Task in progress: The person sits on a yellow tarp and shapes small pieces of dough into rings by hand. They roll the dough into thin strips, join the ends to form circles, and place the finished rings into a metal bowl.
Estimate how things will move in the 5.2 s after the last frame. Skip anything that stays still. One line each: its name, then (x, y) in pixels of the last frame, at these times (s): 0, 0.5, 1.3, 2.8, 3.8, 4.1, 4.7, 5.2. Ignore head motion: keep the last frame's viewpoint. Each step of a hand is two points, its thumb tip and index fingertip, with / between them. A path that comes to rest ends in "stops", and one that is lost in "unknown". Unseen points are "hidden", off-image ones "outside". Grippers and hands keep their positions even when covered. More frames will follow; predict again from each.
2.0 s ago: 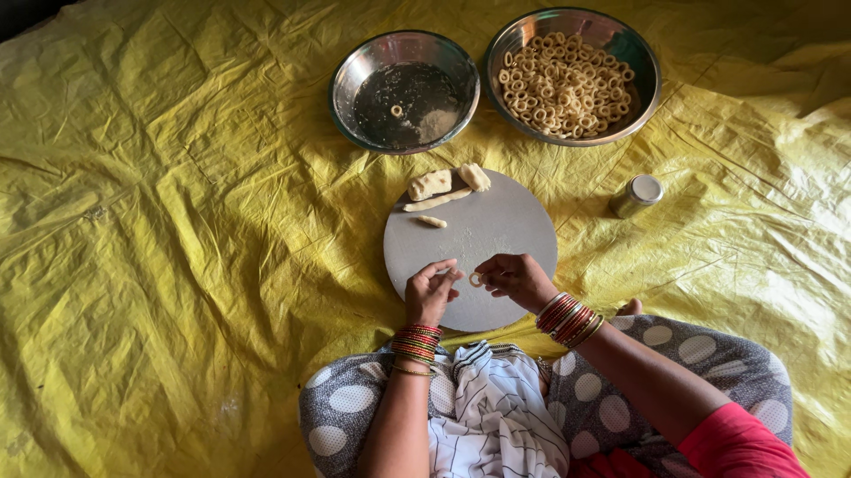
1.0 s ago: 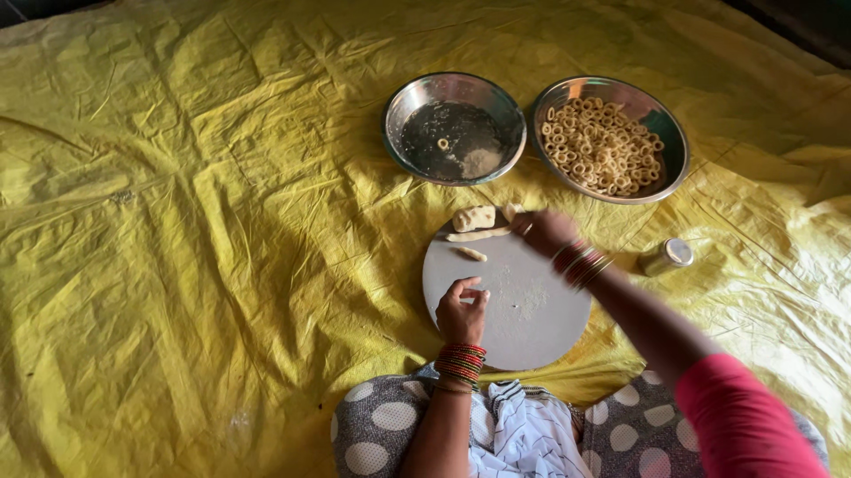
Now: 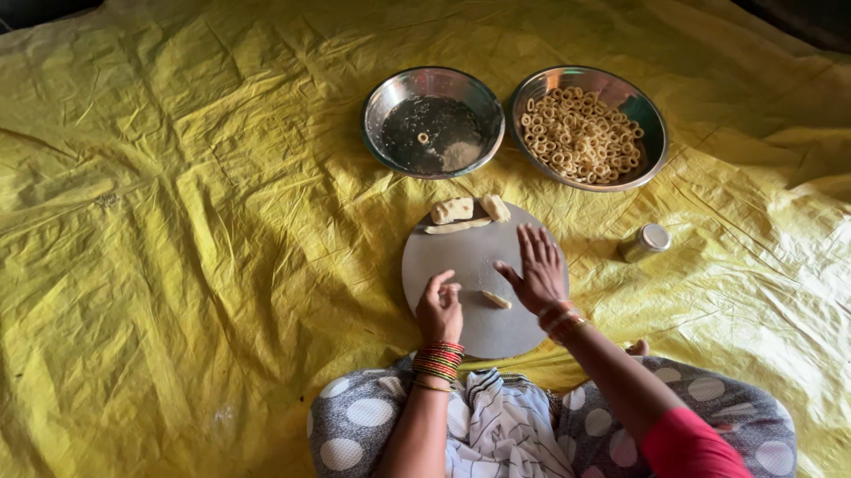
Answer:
short thin dough strip: (495, 299) (504, 292) (517, 282) hidden hidden hidden hidden hidden
left hand: (453, 285)/(450, 272) (427, 278)/(413, 265) (428, 274)/(413, 264) (433, 273)/(416, 265) (427, 271)/(411, 266) stops
right hand: (495, 263)/(522, 228) (488, 268)/(511, 232) (514, 254)/(556, 232) (457, 313)/(477, 270) (503, 260)/(541, 236) (448, 322)/(467, 279) (476, 279)/(511, 246) (478, 266)/(515, 238)

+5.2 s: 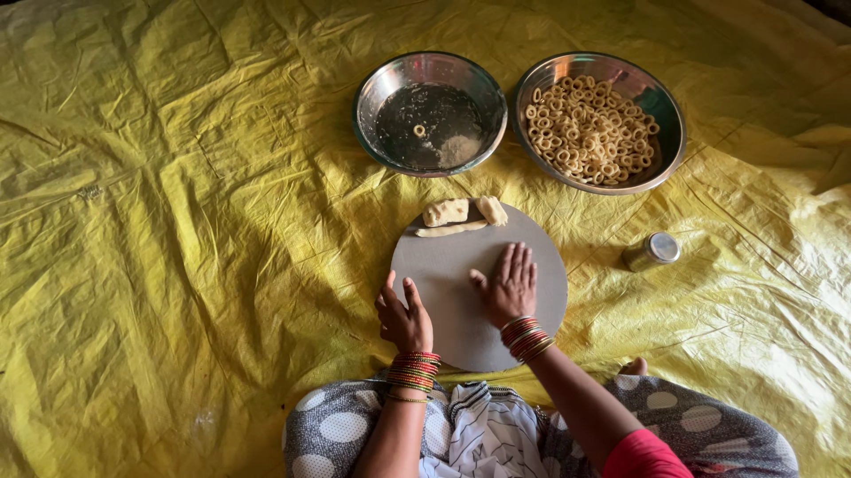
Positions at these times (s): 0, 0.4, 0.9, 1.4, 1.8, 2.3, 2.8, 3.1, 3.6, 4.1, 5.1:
short thin dough strip: hidden (479, 294) (474, 290) (479, 292) (478, 293) (484, 297) (487, 303) (488, 305) (488, 319) (469, 322) (469, 325)
left hand: (408, 279)/(391, 272) (409, 279)/(393, 271) (442, 302)/(414, 278) (449, 329)/(422, 287) (438, 324)/(421, 287) (446, 333)/(423, 288) (474, 344)/(425, 290) (470, 343)/(424, 291) (433, 327)/(420, 269) (436, 324)/(412, 261) (448, 357)/(429, 262)
right hand: (468, 272)/(509, 242) (435, 321)/(475, 273) (448, 334)/(482, 284) (455, 344)/(491, 291) (485, 300)/(517, 267) (502, 310)/(518, 289) (491, 317)/(502, 304) (497, 319)/(500, 315) (498, 314)/(498, 312) (469, 333)/(463, 319) (469, 232)/(502, 194)

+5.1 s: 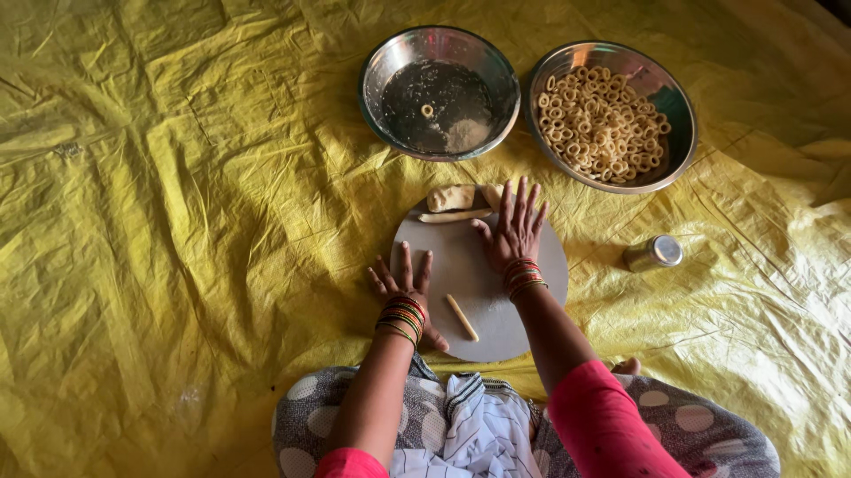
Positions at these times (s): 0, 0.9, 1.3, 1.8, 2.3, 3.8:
right hand: (473, 220)/(512, 183) (488, 351)/(510, 300) (492, 321)/(515, 282) (492, 323)/(501, 283) (486, 325)/(487, 286) (474, 288)/(497, 246)

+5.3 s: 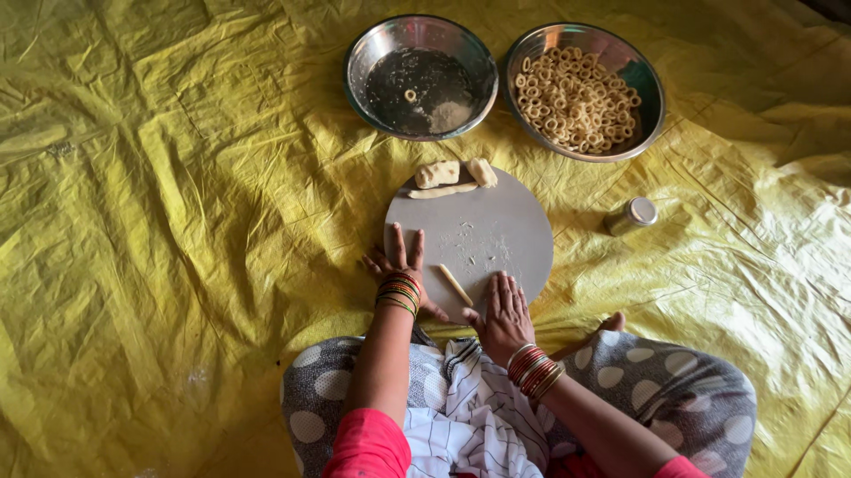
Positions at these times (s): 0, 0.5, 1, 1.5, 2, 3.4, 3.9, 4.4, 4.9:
right hand: (466, 307)/(498, 271) (478, 216)/(514, 188) (475, 195)/(513, 161) (442, 220)/(472, 177) (473, 299)/(479, 258) (445, 259)/(451, 226) (444, 269)/(447, 233) (454, 284)/(468, 244) (443, 274)/(467, 236)

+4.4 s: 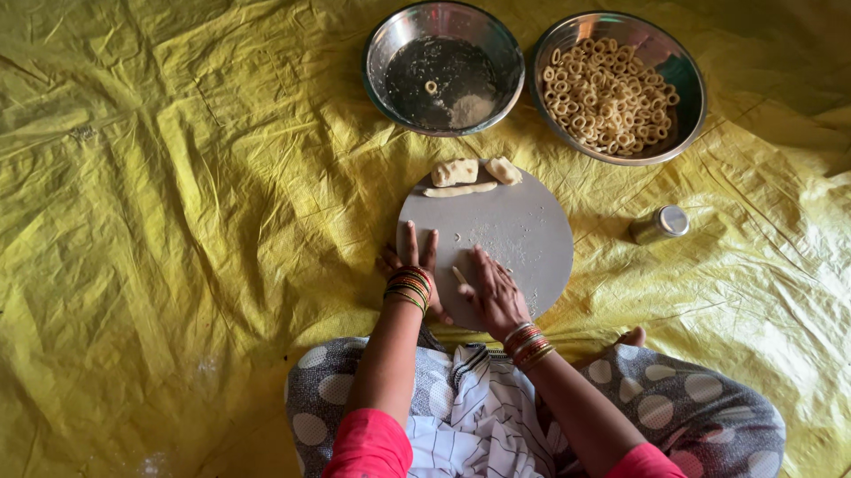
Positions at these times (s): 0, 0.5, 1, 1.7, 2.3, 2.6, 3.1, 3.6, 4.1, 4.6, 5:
short thin dough strip: (465, 284) (465, 284) (465, 284) (465, 284) (469, 282) (462, 257) (472, 181) stops
right hand: (463, 285)/(480, 244) (453, 274)/(479, 236) (468, 242)/(492, 209) (480, 265)/(497, 237) (474, 299)/(483, 278) (479, 262)/(479, 260) (490, 204)/(532, 182) (460, 216)/(506, 192) (523, 239)/(569, 212) (453, 224)/(486, 186) (445, 249)/(477, 209)

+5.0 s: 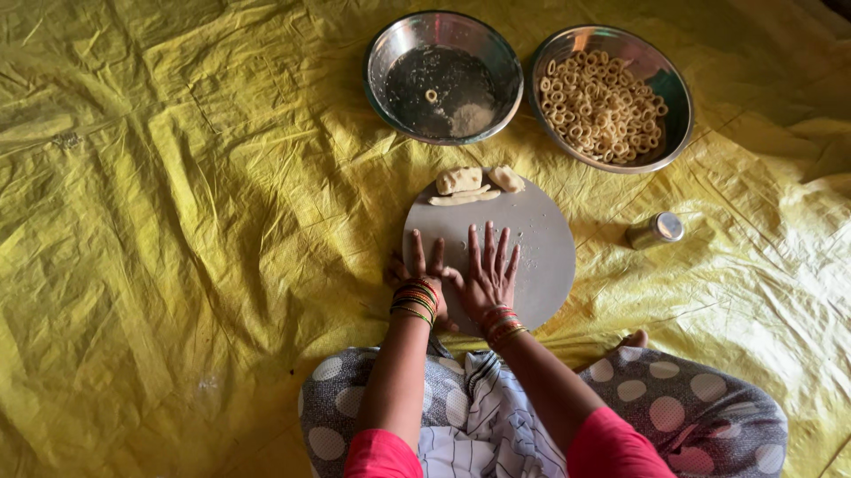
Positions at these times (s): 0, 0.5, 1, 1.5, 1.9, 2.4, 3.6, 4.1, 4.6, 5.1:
left hand: (455, 327)/(440, 237) (457, 321)/(440, 238) (463, 329)/(441, 236) (443, 302)/(441, 238) (455, 323)/(441, 238) (457, 322)/(439, 239) (459, 325)/(439, 239) stops
right hand: (447, 263)/(478, 222) (457, 234)/(494, 199) (500, 219)/(550, 197) (453, 258)/(484, 231) (464, 305)/(474, 272) (450, 282)/(470, 246) (481, 255)/(517, 226) (472, 253)/(526, 228) (465, 258)/(519, 231) (467, 257)/(518, 229)

